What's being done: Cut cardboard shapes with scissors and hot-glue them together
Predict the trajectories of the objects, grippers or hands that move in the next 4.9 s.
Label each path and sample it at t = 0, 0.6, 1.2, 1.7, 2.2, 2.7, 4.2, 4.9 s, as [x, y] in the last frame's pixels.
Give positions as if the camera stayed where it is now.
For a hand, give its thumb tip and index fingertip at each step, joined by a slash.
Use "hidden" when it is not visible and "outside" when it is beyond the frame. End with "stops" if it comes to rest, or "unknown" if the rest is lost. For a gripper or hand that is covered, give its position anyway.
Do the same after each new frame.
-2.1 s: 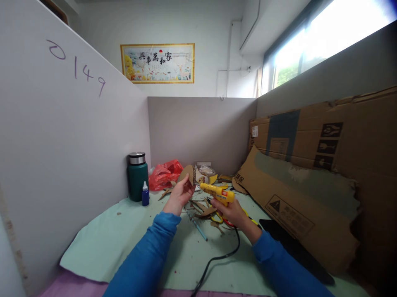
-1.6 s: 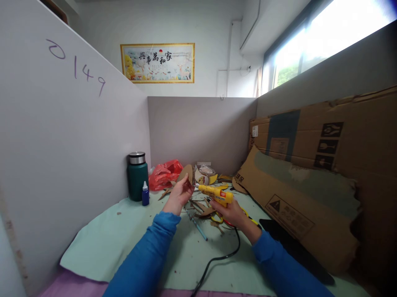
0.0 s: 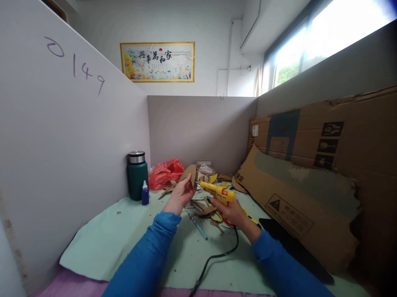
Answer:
yellow hot glue gun: [221, 193] [219, 195] [210, 203] [194, 229] stops
large cardboard crescent: [190, 173] [189, 173] [182, 170] [184, 171] [185, 172] [194, 176] [200, 176] [202, 171]
curved cardboard strip: [208, 210] [208, 210] [208, 210] [204, 208] [200, 207] [220, 183] [219, 181] [223, 191]
left hand: [190, 175]/[192, 171] [189, 174]/[191, 170] [182, 172]/[182, 167] [185, 172]/[185, 168] [187, 173]/[187, 169] [196, 178]/[197, 175] [202, 178]/[203, 177] [204, 178]/[207, 177]
right hand: [211, 199]/[214, 205] [210, 201]/[211, 204] [204, 208]/[210, 209] [199, 221]/[198, 214] [201, 208]/[199, 211] [215, 189]/[218, 183] [210, 190]/[217, 180] [209, 194]/[211, 185]

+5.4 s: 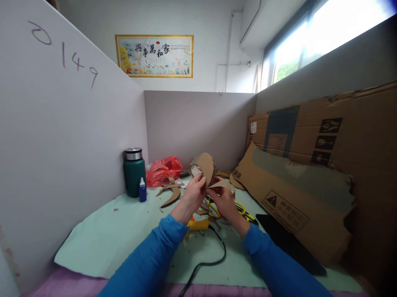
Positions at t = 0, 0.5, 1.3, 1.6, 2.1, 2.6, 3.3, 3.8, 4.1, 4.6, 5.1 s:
yellow hot glue gun: [193, 225] [193, 225] [193, 225] [193, 225] [193, 225] [186, 219] [228, 174] [215, 186] stops
large cardboard crescent: [206, 166] [213, 172] [224, 169] [220, 170] [199, 165] [189, 161] [196, 159] [191, 156] [192, 157] [193, 159] [194, 160]
curved cardboard strip: [222, 185] [228, 192] [238, 185] [234, 191] [197, 170] [189, 168] [202, 175] [196, 185] stops
left hand: [209, 177]/[210, 171] [215, 183]/[216, 176] [215, 193]/[218, 192] [213, 196]/[216, 191] [196, 178]/[200, 180] [188, 173]/[191, 174] [197, 177]/[198, 174] [194, 174]/[195, 169] [195, 175]/[196, 169] stops
right hand: [207, 189]/[208, 183] [225, 177]/[217, 179] [229, 176]/[229, 183] [225, 176]/[225, 184] [196, 225]/[196, 215] [198, 225]/[193, 219] [223, 185]/[227, 197] [209, 195]/[205, 194] [208, 197]/[207, 197] [208, 197]/[208, 203] [209, 195]/[210, 202]

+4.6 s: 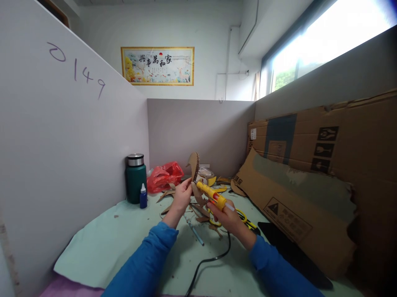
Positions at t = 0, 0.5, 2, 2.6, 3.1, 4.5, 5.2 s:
yellow hot glue gun: [214, 196] [215, 195] [216, 193] [217, 193] [218, 193] [204, 211] [209, 227]
large cardboard crescent: [194, 165] [195, 167] [196, 169] [198, 170] [199, 170] [189, 164] [224, 175]
curved cardboard strip: [198, 194] [198, 192] [200, 191] [201, 192] [201, 193] [197, 188] [216, 212]
left hand: [196, 182]/[197, 176] [197, 183]/[198, 178] [198, 184]/[200, 181] [199, 186]/[201, 181] [200, 186]/[202, 181] [191, 179]/[194, 176] [212, 199]/[220, 193]
right hand: [209, 204]/[209, 210] [210, 202]/[212, 209] [211, 200]/[214, 208] [212, 198]/[216, 208] [213, 198]/[217, 208] [205, 220]/[211, 215] [234, 180]/[228, 178]

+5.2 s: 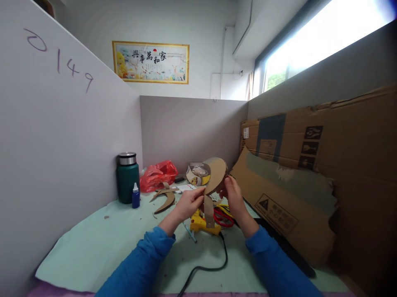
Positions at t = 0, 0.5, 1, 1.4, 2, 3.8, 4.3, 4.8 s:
large cardboard crescent: [216, 173] [220, 178] [218, 179] [217, 183] [214, 186] [211, 193] stops
curved cardboard strip: [209, 210] [209, 214] [216, 208] [214, 202] [210, 201] [208, 207] stops
left hand: [205, 197]/[213, 191] [209, 201]/[216, 196] [210, 202]/[215, 199] [207, 198]/[206, 196] [207, 199]/[204, 200] [210, 202]/[204, 200] stops
right hand: [227, 178]/[221, 176] [225, 179]/[212, 183] [223, 181]/[212, 185] unknown

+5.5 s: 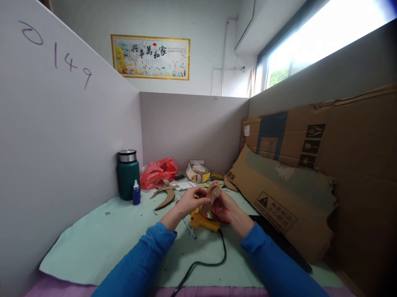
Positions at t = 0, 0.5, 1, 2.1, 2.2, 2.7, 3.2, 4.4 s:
large cardboard crescent: [213, 189] [213, 185] [216, 178] [215, 177] [216, 176] [215, 176] [212, 176] [182, 166]
curved cardboard strip: [208, 202] [215, 196] [214, 198] [214, 209] [213, 210] [212, 210] [207, 205] [178, 175]
left hand: [210, 200]/[207, 196] [212, 203]/[209, 196] [210, 201]/[212, 184] [206, 204]/[211, 193] [204, 204]/[210, 192] [202, 203]/[209, 191] [208, 201]/[212, 194] [183, 173]/[186, 176]
right hand: [212, 183]/[209, 189] [215, 180]/[212, 186] [221, 179]/[213, 182] [216, 190]/[208, 182] [215, 191]/[208, 182] [214, 194]/[208, 181] [215, 185]/[209, 181] [201, 229]/[203, 219]

